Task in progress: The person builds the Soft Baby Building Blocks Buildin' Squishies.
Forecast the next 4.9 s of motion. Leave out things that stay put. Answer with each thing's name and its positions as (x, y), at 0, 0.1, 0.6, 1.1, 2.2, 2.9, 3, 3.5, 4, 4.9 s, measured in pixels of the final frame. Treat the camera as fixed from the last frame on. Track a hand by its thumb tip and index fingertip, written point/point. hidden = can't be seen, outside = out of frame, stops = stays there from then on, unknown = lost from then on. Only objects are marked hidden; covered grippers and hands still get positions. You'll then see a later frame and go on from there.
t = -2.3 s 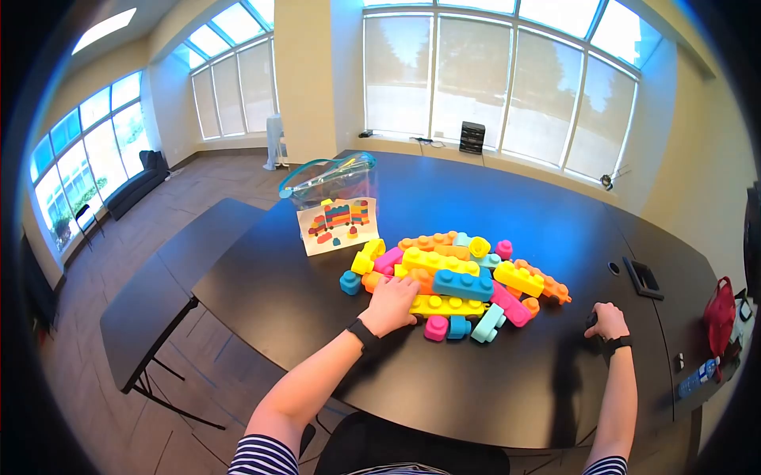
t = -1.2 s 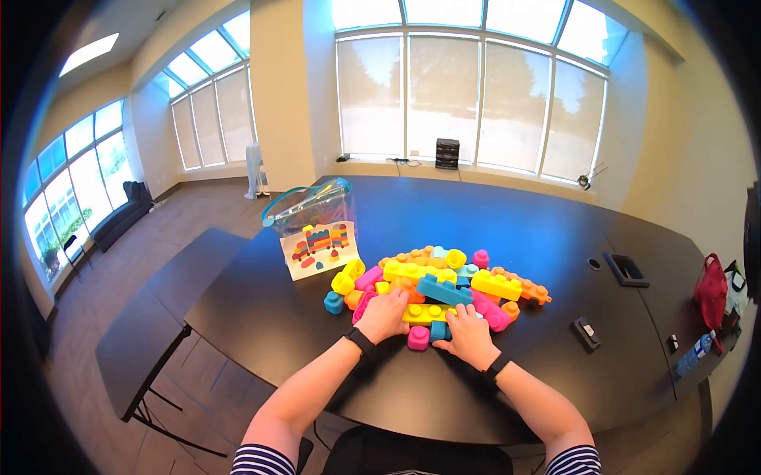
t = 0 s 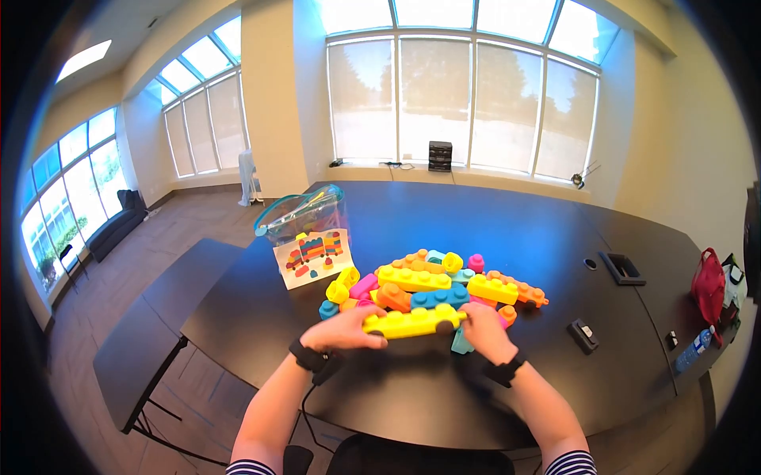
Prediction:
yellow wheeled base: (413, 323) (419, 352) (433, 376) (437, 379) (437, 375) (439, 377) (437, 376) (438, 376) (450, 376) (440, 383)
small pink block: (413, 339) (413, 339) (413, 339) (431, 323) (416, 362) (415, 366) (415, 368) (413, 366) (413, 367) (405, 366)
pink three-stud block: (483, 303) (483, 303) (483, 303) (483, 303) (483, 303) (483, 303) (483, 303) (483, 303) (488, 312) (444, 360)
orange two-stud block: (394, 298) (394, 298) (394, 298) (394, 298) (394, 298) (394, 298) (394, 298) (401, 314) (394, 316) (394, 316)
left hand: (383, 346)/(384, 317) (393, 370)/(395, 342) (422, 359)/(419, 329) (425, 332)/(421, 311) (413, 383)/(426, 355) (408, 375)/(411, 340) (402, 362)/(405, 338) (390, 317)/(394, 304) (416, 387)/(425, 338) (413, 387)/(411, 359)
right hand: (466, 318)/(462, 317) (483, 318)/(474, 317) (455, 394)/(451, 366) (458, 396)/(457, 370) (455, 394)/(456, 367) (456, 394)/(456, 366) (456, 395)/(456, 369) (455, 395)/(456, 369) (492, 338)/(499, 310) (471, 378)/(462, 352)

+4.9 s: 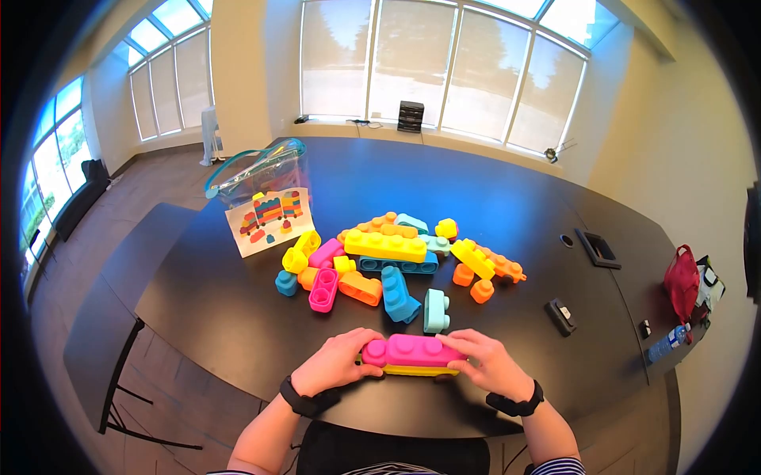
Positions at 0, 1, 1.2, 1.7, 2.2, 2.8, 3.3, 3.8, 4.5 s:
yellow wheeled base: (415, 370) (407, 372) (402, 372) (409, 374) (407, 374) (397, 372) stops
small pink block: (375, 351) (369, 354) (366, 353) (368, 355) (367, 354) (357, 348) stops
small yellow block: (344, 265) (344, 265) (344, 265) (344, 265) (344, 265) (344, 265) (346, 263) (407, 312) (390, 347)
teal three-stud block: (396, 292) (396, 292) (396, 292) (396, 292) (416, 268) hidden hidden (418, 277) (418, 277)
left hand: (384, 374)/(380, 341) (389, 371)/(387, 335) (388, 369)/(387, 338) (389, 371)/(389, 340) (387, 371)/(386, 336) (367, 367)/(363, 338) stops
right hand: (449, 365)/(439, 336) (430, 367)/(427, 345) (426, 368)/(423, 346) (414, 327)/(398, 292) (442, 278)/(440, 276) (349, 267)/(341, 258) (346, 272)/(349, 245) (407, 326)/(403, 296) (385, 365)/(381, 332)

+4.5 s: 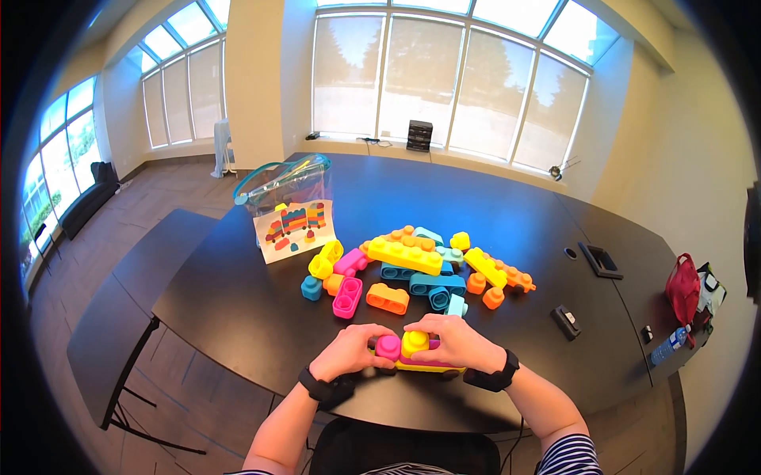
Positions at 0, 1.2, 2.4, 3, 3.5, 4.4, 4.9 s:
light blue two-stud block: (428, 235) (428, 235) (455, 323) (442, 343) (443, 345) (446, 345) (446, 352)
small orange block: (493, 298) (493, 298) (493, 298) (493, 298) (493, 298) (482, 292) (439, 335)
left hand: (394, 367)/(392, 336) (408, 362)/(407, 328) stops
right hand: (412, 359)/(407, 329) (454, 241)/(450, 232) (456, 339)/(449, 302) (449, 359)/(439, 336) (447, 359)/(438, 335) (478, 301)/(487, 282) (440, 349)/(440, 323)

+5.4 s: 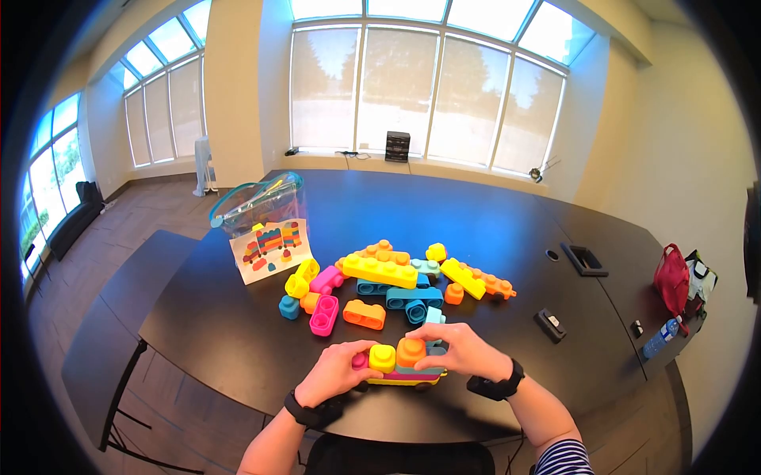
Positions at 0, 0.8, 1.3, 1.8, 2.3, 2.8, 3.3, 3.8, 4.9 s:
yellow wheeled base: (401, 382) (399, 382) (402, 381) (404, 381) (402, 382) (399, 384) (386, 386) (305, 366) (326, 260)
small pink block: (359, 360) (358, 361) (359, 360) (360, 360) (359, 361) (358, 365) (346, 372) (257, 360) hidden
pink three-stud block: (409, 376) (408, 377) (408, 376) (408, 376) (408, 377) (405, 378) (392, 382) (312, 369) (329, 260)
small yellow block: (382, 357) (381, 358) (381, 356) (382, 357) (381, 357) (377, 360) (362, 365) (271, 357) (312, 253)
light blue two-stud block: (422, 367) (423, 365) (420, 367) (418, 369) (418, 369) (414, 371) (402, 375) (319, 368) (339, 251)
small orange block: (410, 351) (410, 352) (410, 351) (410, 351) (410, 351) (406, 354) (391, 357) (296, 348) (328, 238)
small orange block: (453, 293) (454, 296) (445, 345) (440, 352) (439, 351) (434, 354) (420, 355) (327, 345) (345, 232)
left hand: (381, 375)/(378, 346) (379, 375)/(376, 345) (381, 375)/(376, 346) (380, 375)/(376, 346) (380, 375)/(377, 345) (377, 384)/(371, 350) (356, 392)/(351, 360) (281, 381)/(271, 354) (316, 277)/(305, 260)
right hand: (417, 365)/(410, 339) (456, 304)/(454, 286) (443, 360)/(436, 330) (437, 366)/(431, 337) (435, 367)/(429, 335) (431, 372)/(425, 338) (419, 261)/(415, 236) (283, 279)/(288, 271) (368, 286)/(352, 270)

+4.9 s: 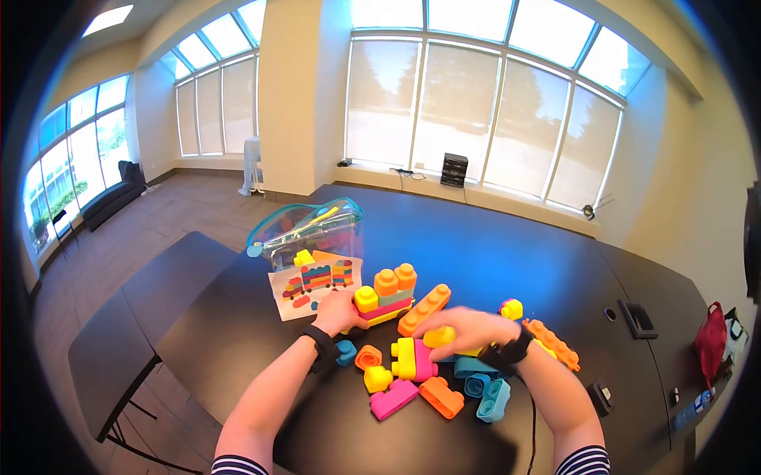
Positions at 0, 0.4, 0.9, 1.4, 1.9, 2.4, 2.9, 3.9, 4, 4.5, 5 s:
yellow wheeled base: (385, 318) (398, 322) (400, 354) stops
pink three-stud block: (385, 310) (393, 314) (396, 319) (400, 328) stops
light blue wheeled base: (493, 328) (493, 328) (498, 319) (503, 308) (537, 381) (460, 461) (477, 470) outside outside outside outside
long orange block: (424, 309) (424, 309) (442, 307) (451, 313) (459, 318) (454, 302) (480, 441) (483, 454) (480, 455) (465, 456) (462, 456)
left hand: (367, 327)/(356, 304) (371, 329)/(360, 294) (448, 296)/(445, 281) (437, 321)/(438, 306) (443, 333)/(439, 317) (440, 307)/(435, 298) (455, 461)/(475, 429) (445, 472)/(469, 436) (442, 470)/(464, 436) (428, 469)/(446, 443) (431, 470)/(446, 442)
right hand: (433, 359)/(415, 335) (499, 334)/(485, 314) (488, 338)/(485, 323) (517, 325)/(521, 305) (542, 404)/(550, 371) (471, 473)/(472, 447) (512, 466)/(531, 410) (514, 463)/(514, 442) (511, 465)/(511, 444) (495, 472)/(497, 452) (494, 473)/(496, 454)

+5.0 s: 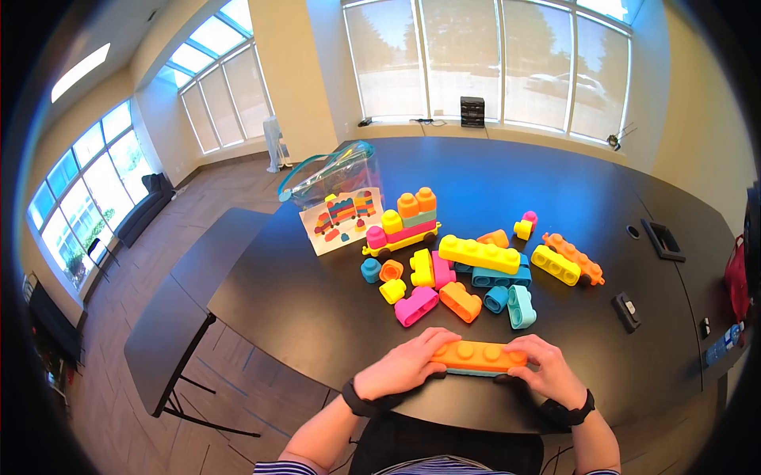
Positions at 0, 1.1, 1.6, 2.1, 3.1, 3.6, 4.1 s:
small teal block: (371, 270) (434, 340) stops
long yellow four-stud block: (479, 254) (479, 254) (479, 254) (479, 254) (487, 247) (543, 294) (543, 294)
left hand: (446, 367)/(457, 335) (431, 357)/(444, 321) (436, 358)/(449, 327) (427, 357)/(440, 326) (430, 357)/(439, 328) stops
right hand: (508, 372)/(508, 350) (508, 371)/(507, 348) (507, 373)/(507, 349) (502, 372)/(498, 347) (507, 264)/(511, 239) (558, 300)/(563, 293) (566, 284)/(575, 266)

